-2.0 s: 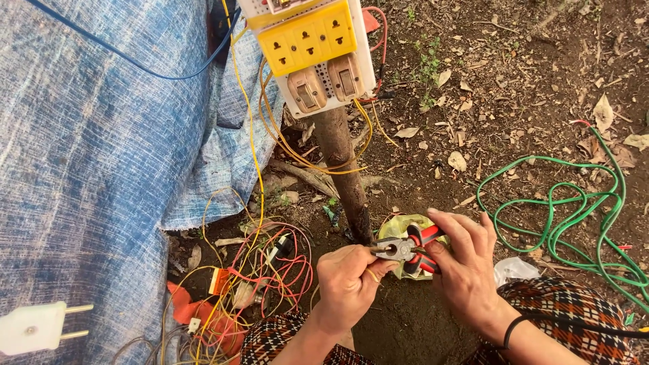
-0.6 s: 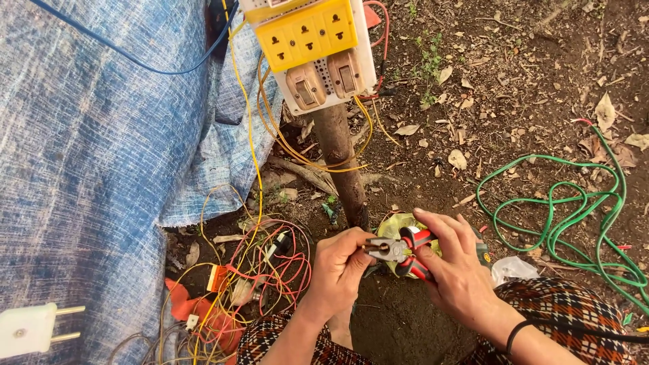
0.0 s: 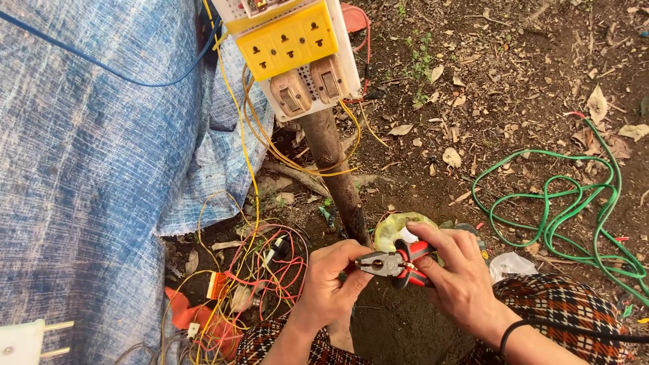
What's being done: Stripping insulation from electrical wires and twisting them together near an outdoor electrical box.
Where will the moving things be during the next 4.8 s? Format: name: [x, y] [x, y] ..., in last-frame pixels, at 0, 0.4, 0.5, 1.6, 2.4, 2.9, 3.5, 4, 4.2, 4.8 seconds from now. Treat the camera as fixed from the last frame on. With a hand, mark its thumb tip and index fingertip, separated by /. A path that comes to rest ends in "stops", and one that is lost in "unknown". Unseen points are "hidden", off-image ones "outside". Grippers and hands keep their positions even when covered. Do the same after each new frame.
red and black pliers: [402, 265] [400, 261] [404, 261] [405, 266] [400, 278] [417, 260] [416, 235] [445, 237] [442, 237] [456, 222]
thin yellow wire: [356, 265] [355, 262] [359, 263] [361, 271] [366, 293] [363, 257] [366, 242] [395, 252] [401, 255] [401, 256]
left hand: [377, 272]/[379, 258] [375, 264]/[379, 259] [376, 264]/[384, 255] [376, 274]/[382, 269] [405, 296]/[392, 292] [395, 250]/[365, 270] [375, 245]/[366, 236] [395, 259]/[398, 256] [404, 265]/[406, 261] [403, 264]/[404, 258]
right hand: [415, 268]/[410, 254] [415, 268]/[409, 255] [412, 267]/[408, 251] [414, 267]/[401, 237] [403, 285]/[387, 275] [406, 274]/[385, 255] [422, 245]/[426, 236] [421, 266]/[409, 249] [415, 270]/[407, 245] [424, 254]/[423, 253]

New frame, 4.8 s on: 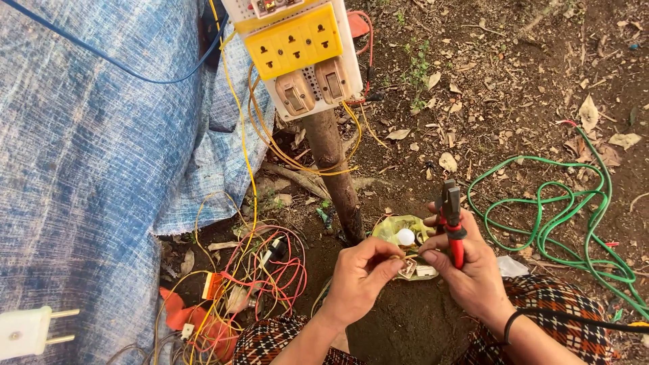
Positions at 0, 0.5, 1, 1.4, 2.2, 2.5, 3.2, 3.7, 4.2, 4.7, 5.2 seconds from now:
red and black pliers: [454, 225] [425, 229] [422, 234] [414, 251] [414, 278] [415, 269] [418, 275] [417, 271] [418, 284] stops
thin yellow wire: [401, 258] [378, 243] [372, 236] [378, 248] [371, 280] [375, 270] [378, 281] [377, 277] [381, 292] [373, 293] [376, 297]
left hand: [402, 265]/[403, 259] [380, 253]/[382, 244] [368, 244]/[377, 234] [378, 254]/[385, 250] [385, 286]/[393, 272] [386, 276]/[391, 262] [389, 285]/[399, 274] [391, 276]/[393, 268] [391, 293]/[398, 286] [379, 301]/[391, 288] [401, 301]/[385, 296]
right hand: [422, 257]/[421, 255] [430, 256]/[420, 230] [435, 254]/[427, 234] [434, 271]/[415, 247] [423, 283]/[420, 273] [425, 279]/[417, 268] [423, 280]/[418, 265] [422, 275]/[422, 264] [424, 278]/[415, 260] [415, 287]/[419, 271] [414, 289]/[412, 274]

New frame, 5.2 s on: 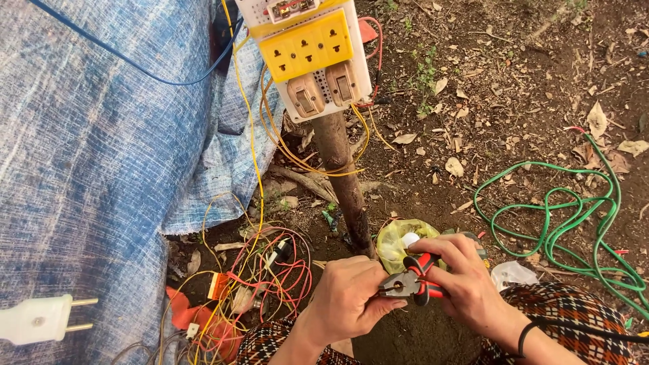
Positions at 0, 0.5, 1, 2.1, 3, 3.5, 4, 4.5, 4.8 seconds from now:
red and black pliers: [417, 281] [406, 279] [409, 286] [405, 279] [420, 260] [418, 271] [417, 284] [417, 283] [409, 276]
thin yellow wire: [379, 293] [374, 285] [386, 283] [380, 274] [384, 257] [377, 274] [372, 291] [373, 289] [370, 284]
left hand: [405, 298]/[388, 293] [412, 295]/[391, 285] [414, 290]/[402, 286] [408, 276]/[379, 292] [384, 265]/[392, 261] [379, 280]/[388, 271] [380, 295]/[385, 284] [383, 296]/[389, 282] [392, 290]/[388, 281]
right hand: [417, 287]/[415, 272] [416, 301]/[396, 286] [408, 319]/[389, 306] [405, 312]/[390, 302] [433, 287]/[402, 261] [426, 282]/[424, 271] [418, 287]/[423, 270] [420, 288]/[424, 274] [422, 289]/[402, 275]

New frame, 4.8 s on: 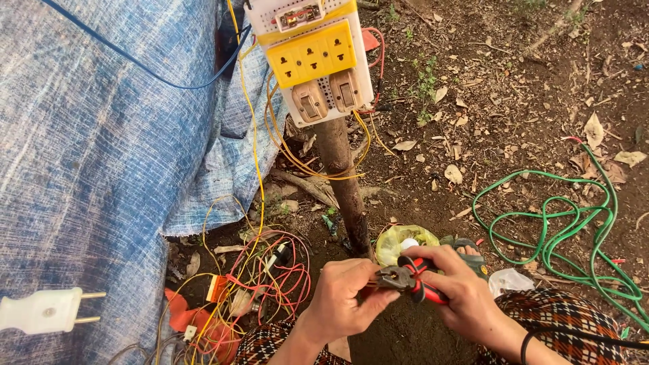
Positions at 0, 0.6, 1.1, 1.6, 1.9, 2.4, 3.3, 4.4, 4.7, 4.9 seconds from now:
red and black pliers: [411, 279] [413, 288] [412, 279] [414, 289] [415, 295] [408, 290] [410, 267] [438, 247] [440, 247] [431, 247]
thin yellow wire: [373, 285] [386, 281] [379, 279] [369, 296] [372, 301] [378, 288] [382, 261] [382, 244] [389, 248] [385, 248]
left hand: [394, 292]/[391, 283] [397, 292]/[389, 292] [380, 287]/[374, 294] [377, 301]/[387, 290] [385, 308]/[392, 297] [384, 299]/[380, 298] [401, 266]/[391, 273] [380, 250]/[388, 249] [393, 257]/[391, 244] [388, 254]/[386, 246]
right hand: [423, 292]/[404, 278] [432, 338]/[396, 316] [429, 298]/[404, 267] [417, 291]/[422, 276] [420, 297]/[419, 284] [416, 324]/[390, 300] [418, 316]/[397, 288] [432, 278]/[418, 258] [428, 277]/[417, 253] [426, 277]/[415, 263]

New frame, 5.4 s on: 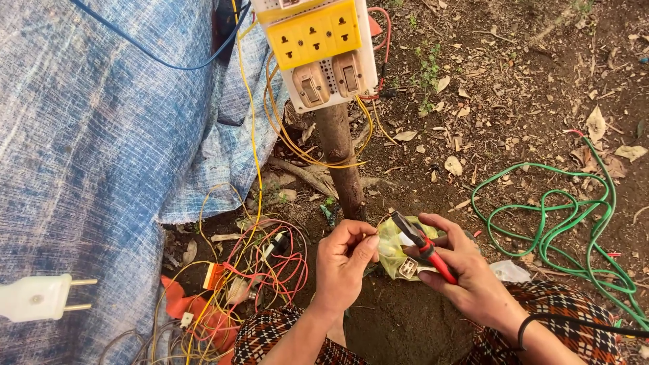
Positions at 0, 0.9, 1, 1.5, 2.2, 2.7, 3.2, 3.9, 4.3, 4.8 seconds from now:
red and black pliers: [423, 246] [410, 266] [411, 261] [418, 250] [404, 264] [408, 273] [411, 267] [408, 273] [408, 270] [426, 238]
thin yellow wire: [375, 234] [373, 258] [371, 254] [363, 241] [370, 254] [367, 264] [370, 257] [365, 260] [366, 261] [373, 244]
left hand: [377, 241]/[377, 235] [379, 269]/[383, 262] [376, 264]/[381, 258] [365, 244]/[367, 243] [378, 262]/[380, 256] [376, 269]/[381, 262] [374, 265]/[379, 259] [374, 267]/[376, 254] [381, 281]/[378, 254] [376, 254]/[376, 246]
right hand: [422, 280]/[405, 256] [417, 279]/[411, 265] [418, 277]/[413, 258] [418, 272]/[416, 253] [411, 283]/[400, 258] [425, 282]/[418, 274] [417, 278]/[419, 266] [414, 284]/[422, 281] [421, 284]/[421, 279] [431, 255]/[434, 251]

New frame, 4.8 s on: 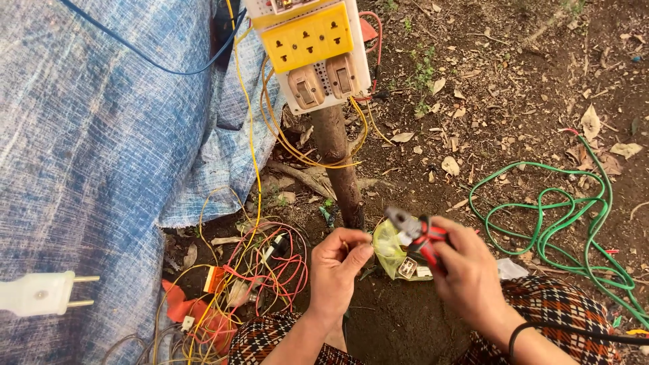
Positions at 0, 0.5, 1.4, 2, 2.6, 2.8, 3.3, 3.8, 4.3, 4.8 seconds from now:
red and black pliers: [421, 234] [414, 239] [429, 249] [406, 232] stops
thin yellow wire: [369, 241] [356, 239] [356, 238] [374, 235] [378, 243] [382, 241] [383, 245] [375, 233] [385, 245] [375, 235]
left hand: [373, 251]/[372, 243] [362, 246]/[365, 238] [366, 250]/[369, 235] [372, 242]/[366, 214] [376, 253]/[376, 231] [377, 249]/[379, 242] [380, 251]/[381, 247] [371, 242]/[370, 237] [379, 249]/[379, 247] [368, 238]/[367, 242]
right hand: [428, 251]/[430, 248] [420, 258]/[409, 240] [425, 271]/[434, 271] [408, 188]/[401, 168] [392, 243]/[395, 238] [400, 252]/[402, 255] [391, 250]/[387, 242] [400, 246]/[398, 223] [396, 249]/[399, 248] [404, 243]/[405, 225]

